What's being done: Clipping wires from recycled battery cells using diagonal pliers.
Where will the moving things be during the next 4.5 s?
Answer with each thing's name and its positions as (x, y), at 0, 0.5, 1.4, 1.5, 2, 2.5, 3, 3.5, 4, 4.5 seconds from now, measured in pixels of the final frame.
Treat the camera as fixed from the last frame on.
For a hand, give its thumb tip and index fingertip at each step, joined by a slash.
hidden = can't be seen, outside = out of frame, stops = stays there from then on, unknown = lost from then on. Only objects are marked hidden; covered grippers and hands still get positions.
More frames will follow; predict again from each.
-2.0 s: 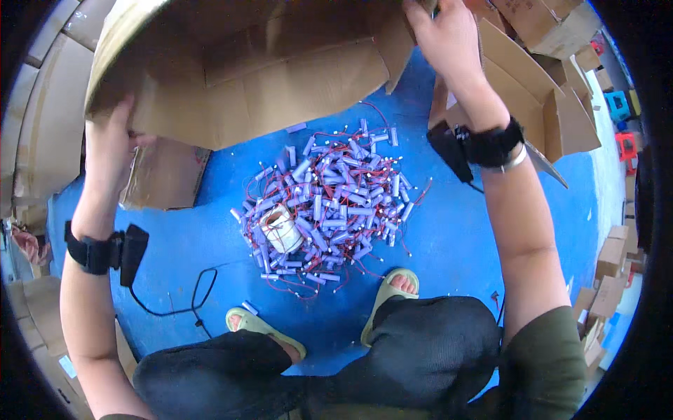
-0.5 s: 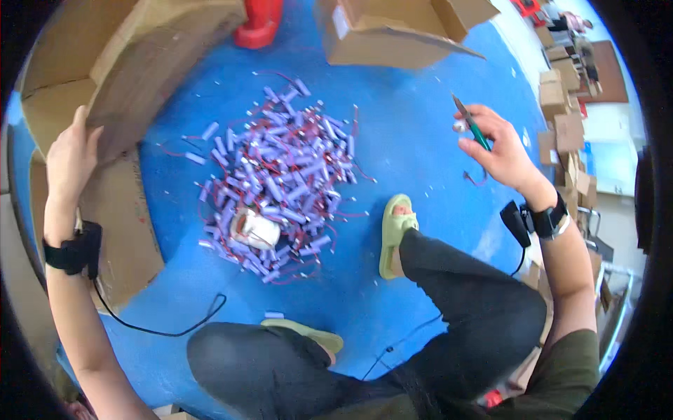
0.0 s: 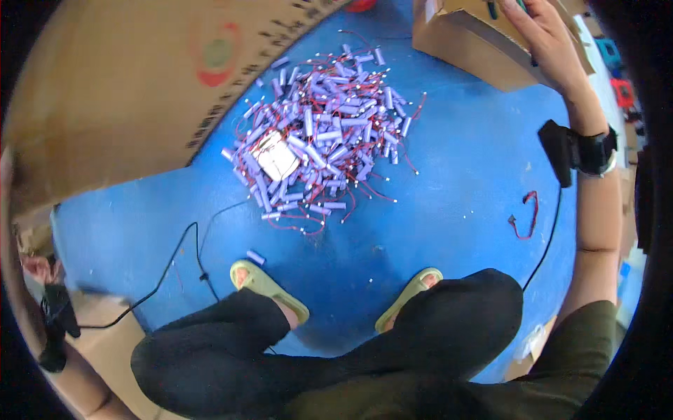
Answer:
taped cardboard box with printed logo: (85, 112) (44, 258) (147, 260) stops
green-handled diagonal pliers: (505, 6) (497, 72) (587, 111) (598, 118) (403, 196) (414, 188) (412, 210) (402, 213) (401, 213) (406, 221)
purple battery cell without wires: (256, 257) (256, 257) (256, 257) (256, 257) (298, 242) (324, 235) (361, 225) (379, 244) (384, 248) hidden
purple battery cell with wires: (334, 205) (334, 205) (334, 205) (334, 205) (334, 205) (337, 207) (373, 213) (388, 226) (394, 228) (396, 232)
right hand: outside (497, 85)/(493, 76) unknown

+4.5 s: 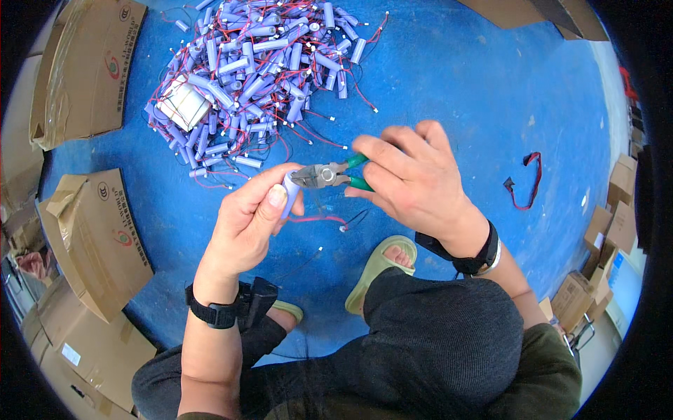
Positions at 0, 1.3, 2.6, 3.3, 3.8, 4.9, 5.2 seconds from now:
open plain cardboard box: (536, 14) (536, 14) (536, 14) (536, 14) hidden (497, 42) (497, 42)
green-handled diagonal pliers: (334, 174) (337, 179) (359, 154) (551, 25) (525, 3) (404, 169) (418, 154)
purple battery cell without wires: hidden (282, 220) hidden outside hidden hidden hidden
purple battery cell with wires: (289, 194) (280, 180) (273, 180) outside hidden hidden hidden
left hand: (284, 194)/(302, 169) (253, 167)/(277, 169) (276, 182)/(283, 186) outside outside (14, 230)/(21, 184) (85, 171)/(106, 126)
right hand: (363, 195)/(381, 178) (349, 218)/(373, 200) (378, 174)/(381, 175) (541, 37)/(551, 36) (535, 24)/(532, 19) (415, 194)/(415, 180) (410, 180)/(417, 166)

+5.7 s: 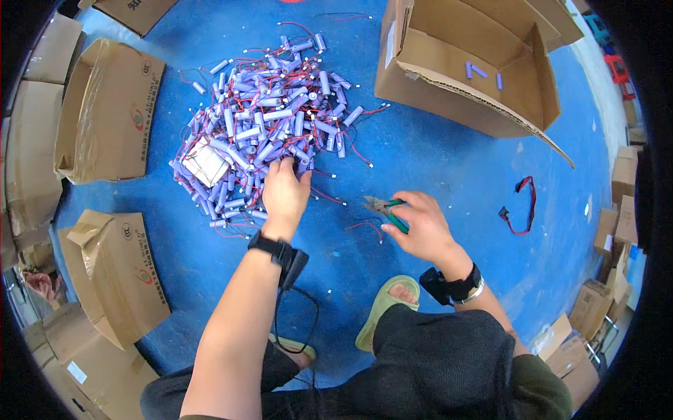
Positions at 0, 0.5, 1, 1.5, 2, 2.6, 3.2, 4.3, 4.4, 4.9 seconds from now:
green-handled diagonal pliers: (385, 209) (345, 225) (341, 234) (358, 202) (354, 230) (340, 229) (344, 225) (376, 233) (384, 239) (370, 234)
purple battery cell with wires: hidden (293, 210) (307, 224) (304, 229) (290, 217) (301, 223) (310, 221) (275, 191) (286, 177) (420, 67)
left hand: (302, 171)/(290, 166) (305, 216)/(293, 207) (310, 229)/(303, 216) (311, 231)/(303, 233) (286, 208)/(285, 212) (286, 210)/(296, 219) (302, 219)/(312, 211) (289, 197)/(294, 197) (290, 183)/(296, 182) (306, 51)/(305, 72)
right hand: (388, 228)/(392, 215) (352, 273)/(346, 240) (350, 273)/(352, 246) (364, 234)/(375, 223) (372, 259)/(382, 240) (356, 265)/(366, 245) (359, 257)/(369, 240) (390, 242)/(393, 237) (396, 247)/(398, 242) (386, 256)/(387, 243)

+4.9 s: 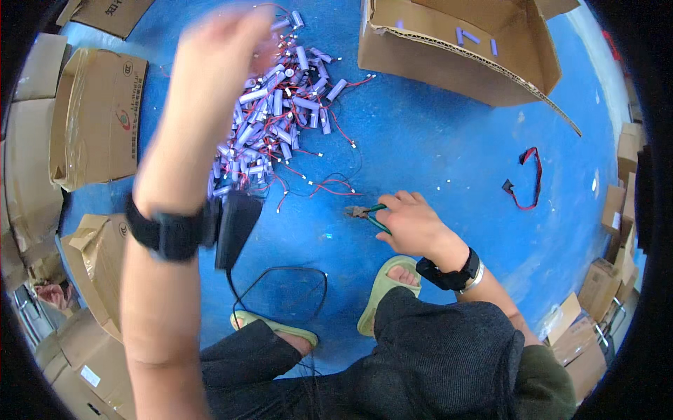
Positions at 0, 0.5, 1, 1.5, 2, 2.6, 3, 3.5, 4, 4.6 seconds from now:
green-handled diagonal pliers: (366, 212) (366, 204) (335, 204) (349, 190) (326, 221) (333, 214) (337, 215) (344, 216) (339, 222) (340, 214)
purple battery cell with wires: hidden hidden (280, 195) (258, 195) (288, 210) (291, 212) (306, 216) (292, 213) (297, 213) (301, 214)
left hand: (268, 21)/(272, 43) (254, 181)/(251, 164) (292, 201)/(283, 196) (273, 208)/(273, 197) (295, 217)/(284, 207) (294, 217)/(284, 208) (311, 223)/(299, 212) (284, 201)/(293, 204) (282, 204)/(289, 202) (300, 216)/(306, 199)
right hand: (384, 236)/(384, 222) (384, 228)/(384, 213) (348, 241)/(361, 224) (355, 230)/(368, 214) (345, 258)/(353, 237) (349, 254)/(360, 234) (353, 242)/(363, 228) (359, 247)/(371, 229) (353, 258)/(362, 238) (352, 243)/(369, 228)

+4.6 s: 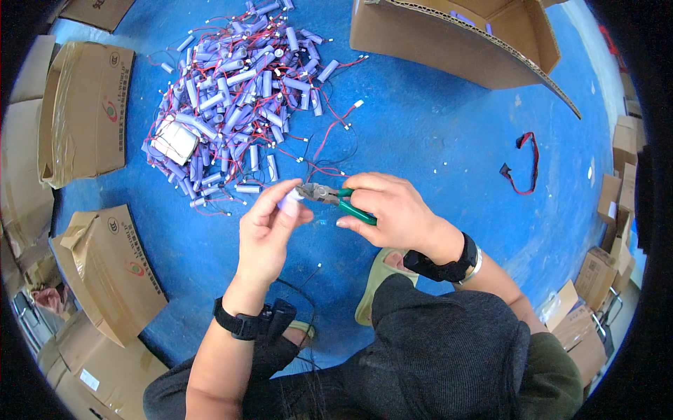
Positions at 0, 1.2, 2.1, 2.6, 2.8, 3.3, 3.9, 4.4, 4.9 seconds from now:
open plain cardboard box: (455, 36) (455, 36) outside (279, 24) (200, 96) (170, 311) (199, 314) (199, 322) (199, 322)
green-handled diagonal pliers: (332, 196) (367, 196) (406, 184) (455, 202) (498, 171) (432, 63) (424, 117) (392, 145) (398, 162)
left hand: (289, 200)/(296, 182) outside outside/(382, 3) (109, 80)/(117, 64) (61, 186)/(63, 162) (154, 410)/(158, 404) (212, 414)/(226, 407) (335, 291)/(333, 268) (253, 183)/(259, 190)
right hand: (346, 227)/(363, 210) (381, 221)/(383, 207) (405, 213)/(413, 201) (449, 231)/(461, 221) (496, 204)/(503, 194) (439, 81)/(451, 74) (433, 140)/(441, 130) (405, 176)/(412, 162) (410, 194)/(425, 179)

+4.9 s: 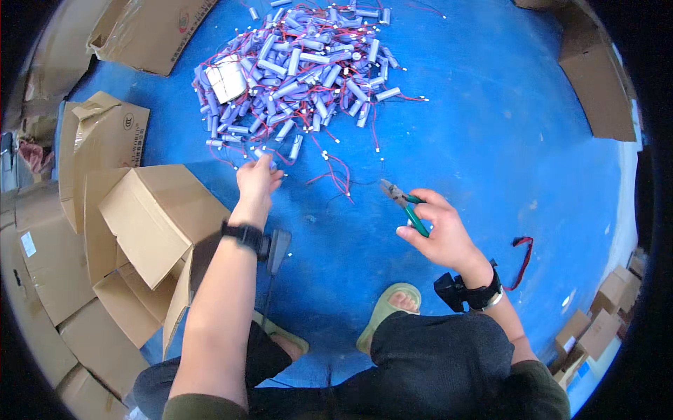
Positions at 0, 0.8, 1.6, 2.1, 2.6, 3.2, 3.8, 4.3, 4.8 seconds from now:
green-handled diagonal pliers: (404, 201) (360, 212) (345, 239) (339, 227) (343, 248) (342, 237) (381, 235) (341, 244) (324, 242)
purple battery cell with wires: (265, 159) (315, 253) (314, 239) (308, 243) (305, 241) (311, 240) (281, 221) (277, 239) (286, 248)
purple battery cell with wires: hidden (283, 208) (283, 208) (283, 208) (283, 208) (283, 208) (285, 209) (286, 236) (294, 244)
left hand: (269, 154)/(270, 163) (318, 262)/(316, 256) (321, 247)/(312, 241) (312, 248)/(305, 250) (293, 234)/(298, 232) (300, 236)/(311, 238) (286, 224)/(279, 214) (291, 236)/(289, 232) (297, 245)/(295, 234)
right hand: (400, 233)/(419, 227) (357, 239)/(375, 231) (351, 268)/(368, 254) (349, 245)/(360, 237) (351, 273)/(365, 262) (351, 257)/(360, 247) (394, 252)/(396, 242) (349, 267)/(365, 256) (331, 265)/(347, 254)

